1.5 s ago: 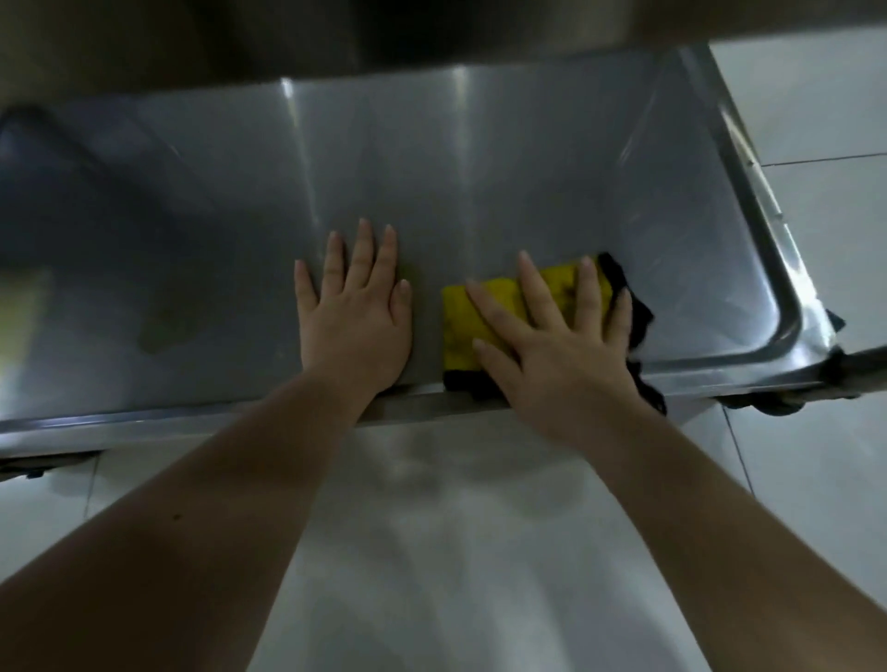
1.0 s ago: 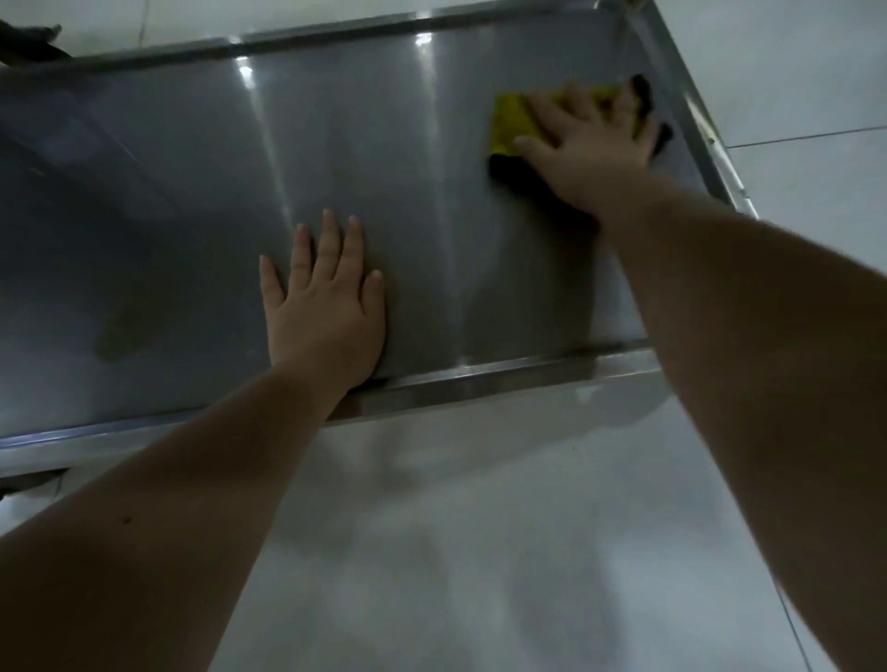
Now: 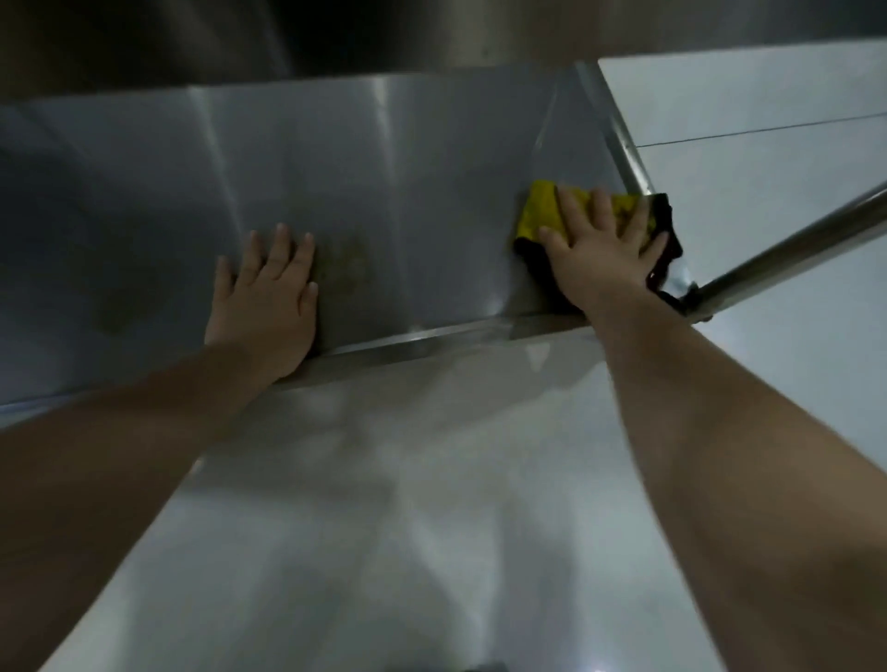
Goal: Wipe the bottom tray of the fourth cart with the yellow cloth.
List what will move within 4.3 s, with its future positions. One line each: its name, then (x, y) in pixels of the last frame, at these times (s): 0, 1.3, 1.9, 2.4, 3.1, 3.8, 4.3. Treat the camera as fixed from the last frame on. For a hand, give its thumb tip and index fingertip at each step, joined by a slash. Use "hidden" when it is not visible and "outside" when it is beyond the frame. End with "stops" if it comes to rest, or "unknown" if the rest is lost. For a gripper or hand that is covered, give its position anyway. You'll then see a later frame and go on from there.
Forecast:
yellow cloth with black trim: (596, 238) (397, 291) (319, 270) (272, 255) (411, 182) (193, 331) (238, 332)
left hand: (307, 280)/(305, 230) (239, 299)/(237, 251) (175, 289)/(169, 241) (176, 293)/(161, 238) (188, 295)/(138, 241) (58, 330)/(55, 273) (58, 330)/(64, 277)
right hand: (549, 224)/(573, 184) (353, 307)/(357, 246) (272, 293)/(279, 228) (217, 264)/(235, 208) (340, 162)/(388, 138) (129, 347)/(150, 285) (172, 347)/(201, 283)

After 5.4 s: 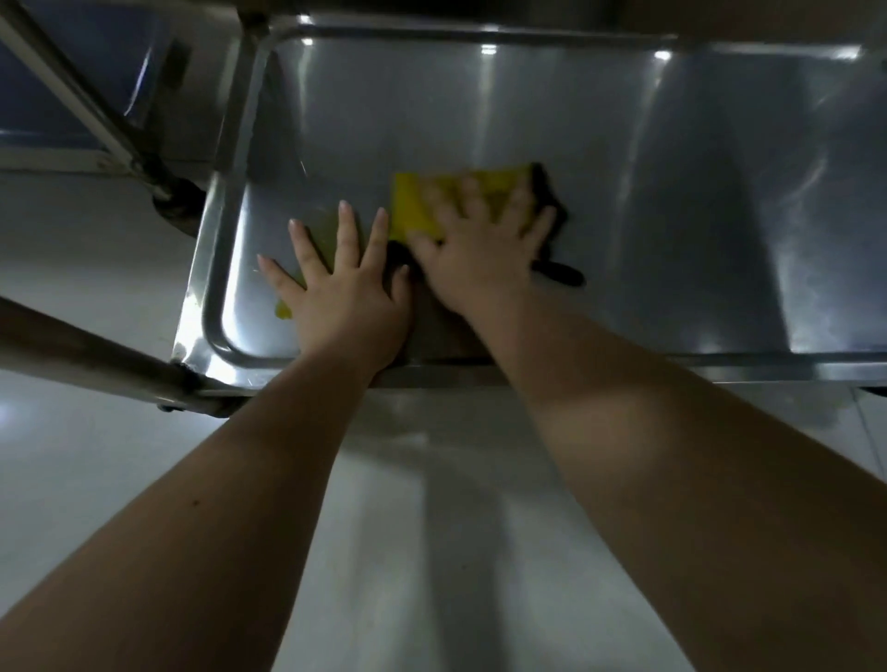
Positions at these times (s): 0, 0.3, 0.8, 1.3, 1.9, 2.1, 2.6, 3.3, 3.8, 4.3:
yellow cloth with black trim: (474, 222) (660, 195) (573, 166) (592, 270) (408, 300) (379, 313) (334, 344) (405, 334) (367, 310) (296, 149)
left hand: (400, 261)/(372, 205) (407, 261)/(368, 204) (421, 270)/(353, 210) (398, 274)/(358, 221) (378, 242)/(348, 191) (458, 298)/(427, 234) (405, 330)/(391, 269) (482, 336)/(469, 273) (439, 314)/(428, 250) (366, 141)/(346, 98)
right hand: (417, 226)/(434, 174) (607, 191)/(636, 154) (519, 169)/(539, 126) (544, 270)/(557, 216) (494, 251)/(495, 204) (502, 276)/(507, 231) (498, 281)/(506, 232) (494, 280)/(500, 230) (493, 280)/(500, 231) (488, 275)/(495, 227)

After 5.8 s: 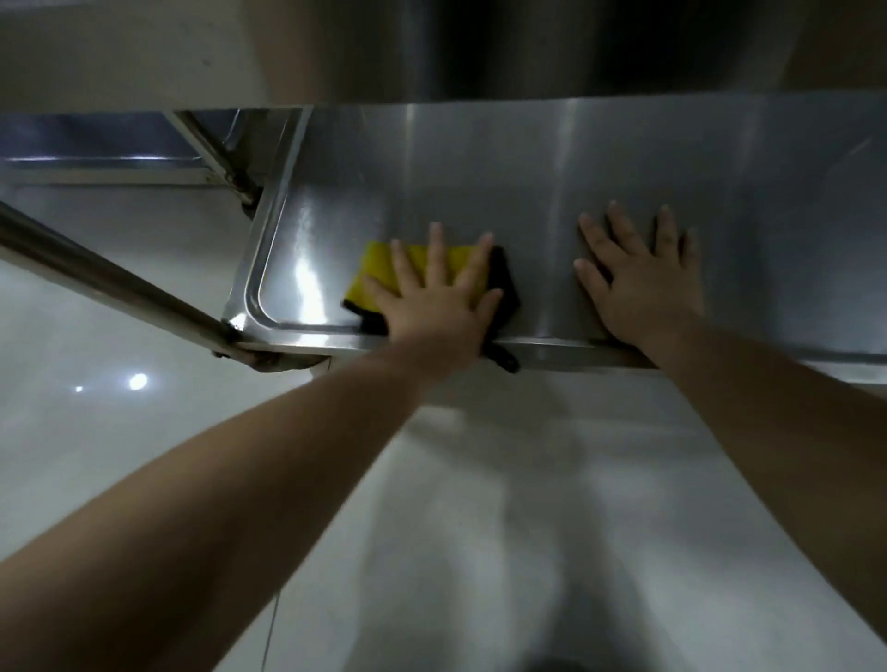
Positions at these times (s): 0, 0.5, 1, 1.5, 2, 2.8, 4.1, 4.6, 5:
yellow cloth with black trim: (430, 290) (430, 268) (489, 287) (472, 211) (545, 258) (618, 298) (622, 300) (647, 323) (689, 422)
left hand: (494, 286)/(481, 230) (494, 262)/(475, 212) (554, 286)/(540, 230) (535, 187)/(503, 160) (615, 253)/(592, 206) (590, 263)/(587, 236) (562, 286)/(562, 274) (630, 276)/(644, 245) (596, 389)/(643, 336)
right hand: (582, 258)/(590, 214) (582, 257)/(590, 212) (585, 255)/(590, 211) (674, 257)/(681, 211) (680, 259)/(683, 215) (641, 260)/(650, 215) (621, 286)/(621, 241) (661, 292)/(671, 277) (764, 403)/(730, 343)

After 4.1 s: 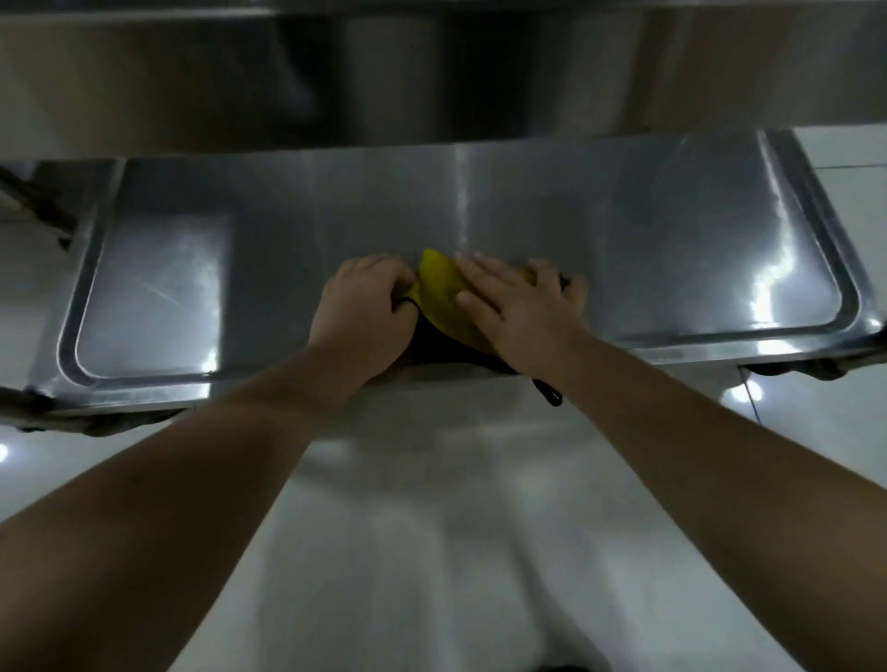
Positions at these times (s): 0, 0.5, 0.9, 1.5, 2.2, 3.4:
yellow cloth with black trim: (464, 308) (492, 327) (488, 427) hidden hidden hidden
left hand: (403, 301)/(409, 288) (468, 285)/(480, 253) (399, 409)/(444, 349) unknown
right hand: (459, 295)/(458, 252) (500, 297)/(508, 282) (547, 400)/(522, 345) unknown

